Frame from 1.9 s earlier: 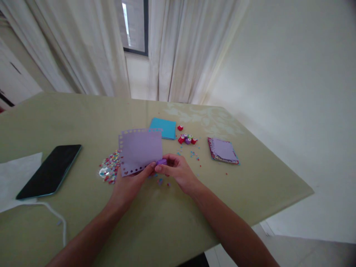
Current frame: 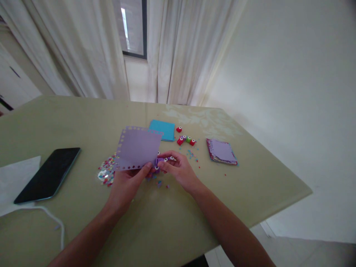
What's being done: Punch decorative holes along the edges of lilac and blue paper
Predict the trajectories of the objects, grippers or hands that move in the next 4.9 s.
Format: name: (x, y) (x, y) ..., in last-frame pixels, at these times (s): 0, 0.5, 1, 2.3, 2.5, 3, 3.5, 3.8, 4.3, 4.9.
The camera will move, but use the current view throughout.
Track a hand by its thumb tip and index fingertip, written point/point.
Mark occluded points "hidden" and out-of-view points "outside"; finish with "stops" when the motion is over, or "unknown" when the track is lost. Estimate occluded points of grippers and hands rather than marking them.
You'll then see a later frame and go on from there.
lilac paper sheet with punched edges: (138, 148) (139, 149) (141, 155) (145, 152) (145, 152) (138, 150) (136, 151) (135, 150) (138, 150) (139, 151)
purple craft punch: (160, 162) (160, 163) (162, 164) (160, 165) (160, 165) (169, 156) (172, 158) (171, 159) (171, 159) hidden
red craft punch: (192, 142) (192, 142) (192, 142) (192, 142) (192, 142) (192, 142) (192, 142) (192, 142) (174, 152) (164, 162)
right hand: (157, 163)/(158, 158) (153, 170)/(158, 157) (152, 172)/(159, 160) (155, 168)/(154, 168) (154, 169)/(154, 168) (166, 158)/(167, 153) (173, 161)/(169, 154) (191, 148)/(190, 139) (169, 156)/(171, 149) (154, 169)/(161, 157)

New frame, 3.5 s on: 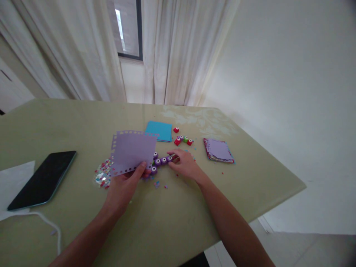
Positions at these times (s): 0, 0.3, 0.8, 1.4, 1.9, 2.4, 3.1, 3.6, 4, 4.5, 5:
lilac paper sheet with punched edges: (133, 152) (132, 151) (135, 151) (136, 152) (138, 160) (139, 159) (142, 155) (143, 158) (141, 157) (141, 155) (144, 155)
red craft punch: (190, 142) (190, 142) (171, 152) (160, 162) (161, 162) (160, 162) (159, 164) stops
left hand: (146, 163)/(145, 168) (146, 161)/(145, 167) (148, 163)/(147, 168) (149, 163)/(148, 169) (150, 166)/(148, 169) (151, 167)/(148, 167) (152, 165)/(152, 168) (154, 166)/(152, 170) (154, 166)/(152, 170) (151, 166)/(149, 173) (154, 166)/(153, 167)
right hand: (171, 162)/(167, 154) (188, 148)/(187, 139) (166, 156)/(169, 150) (152, 170)/(158, 157) (152, 170)/(157, 159) (152, 170)/(158, 157) (155, 165)/(157, 165) (153, 164)/(157, 168) (152, 166)/(157, 167) (155, 162)/(157, 166) (153, 166)/(156, 171)

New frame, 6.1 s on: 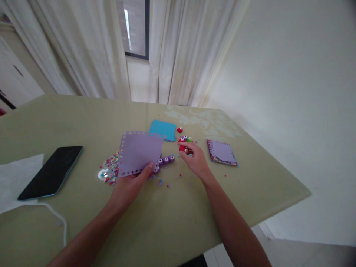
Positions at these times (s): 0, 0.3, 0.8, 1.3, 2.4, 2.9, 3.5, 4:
lilac paper sheet with punched edges: (141, 153) (138, 153) (139, 149) (140, 150) (145, 156) (145, 157) stops
red craft punch: (184, 149) (177, 156) stops
red craft punch: (181, 140) (181, 140) (182, 147) (182, 149) (163, 160) (162, 163) stops
left hand: (152, 163)/(151, 163) (150, 163)/(149, 165) (154, 162)/(151, 161) (153, 161)/(150, 161) (158, 167)/(156, 158) (159, 167)/(158, 163) stops
right hand: (179, 153)/(177, 145) (175, 160)/(173, 152) (182, 151)/(179, 143) (177, 152)/(177, 144) (161, 160)/(161, 162) (161, 159)/(162, 166) (160, 160)/(162, 167) (158, 162)/(162, 168)

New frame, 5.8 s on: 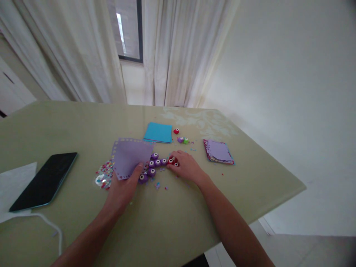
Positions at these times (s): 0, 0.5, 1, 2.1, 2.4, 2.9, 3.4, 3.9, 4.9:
lilac paper sheet with punched edges: (132, 157) (129, 157) (123, 154) (136, 158) (139, 160) (139, 161) (141, 165) (144, 162) (141, 161)
red craft punch: (171, 161) (161, 178) stops
red craft punch: (176, 164) (167, 183) stops
green craft punch: (186, 141) (186, 141) (186, 141) (163, 160) (163, 163) (162, 162) (163, 161) (164, 164) (159, 163)
left hand: (141, 162)/(136, 160) (139, 161)/(135, 161) (135, 158)/(132, 155) (147, 165)/(145, 164) (149, 167)/(149, 164) (149, 167)/(148, 164) (151, 170)/(148, 169) (151, 168)/(153, 164) (150, 167)/(149, 158)
right hand: (167, 166)/(169, 161) (158, 166)/(163, 164) (158, 160)/(160, 157) (156, 168)/(161, 158) (154, 175)/(162, 161) (153, 174)/(161, 160) (156, 169)/(163, 159) (158, 166)/(161, 165) (160, 161)/(160, 162)

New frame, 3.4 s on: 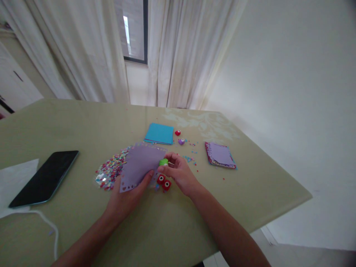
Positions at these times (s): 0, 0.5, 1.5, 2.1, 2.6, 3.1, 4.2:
lilac paper sheet with punched edges: (141, 165) (144, 163) (141, 162) (143, 161) (144, 161) (144, 162) (131, 156)
green craft punch: (164, 162) (163, 165) (158, 164) (158, 166) (158, 165) (158, 166) (161, 171)
left hand: (151, 172)/(148, 170) (151, 169)/(152, 166) (150, 168)/(149, 159) (151, 168)/(152, 165) (151, 169)/(152, 167) (151, 169)/(152, 165) (141, 162)/(141, 160)
right hand: (156, 170)/(163, 160) (158, 167)/(161, 167) (160, 162)/(160, 163) (156, 165)/(163, 169) (158, 163)/(164, 169) (156, 165)/(161, 169) (169, 156)/(170, 159)

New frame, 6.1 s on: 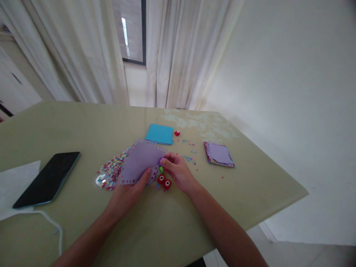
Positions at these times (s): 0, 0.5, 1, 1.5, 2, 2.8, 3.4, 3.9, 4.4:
lilac paper sheet with punched edges: (141, 162) (143, 162) (144, 162) (144, 162) (137, 159) (133, 157) (125, 155) (124, 152) (108, 150)
left hand: (149, 168)/(150, 162) (150, 169)/(151, 163) (150, 168)/(151, 162) (151, 169)/(152, 160) (144, 165)/(144, 161) (141, 161)/(141, 160) (130, 157)/(126, 155) (125, 157)/(129, 161) (112, 153)/(115, 153)
right hand: (160, 160)/(163, 160) (161, 159)/(162, 163) (160, 160)/(162, 164) (160, 161)/(162, 164) (162, 158)/(161, 157) (168, 164)/(170, 163) (163, 163)/(164, 157) (142, 181)/(146, 157) (140, 166)/(141, 160)

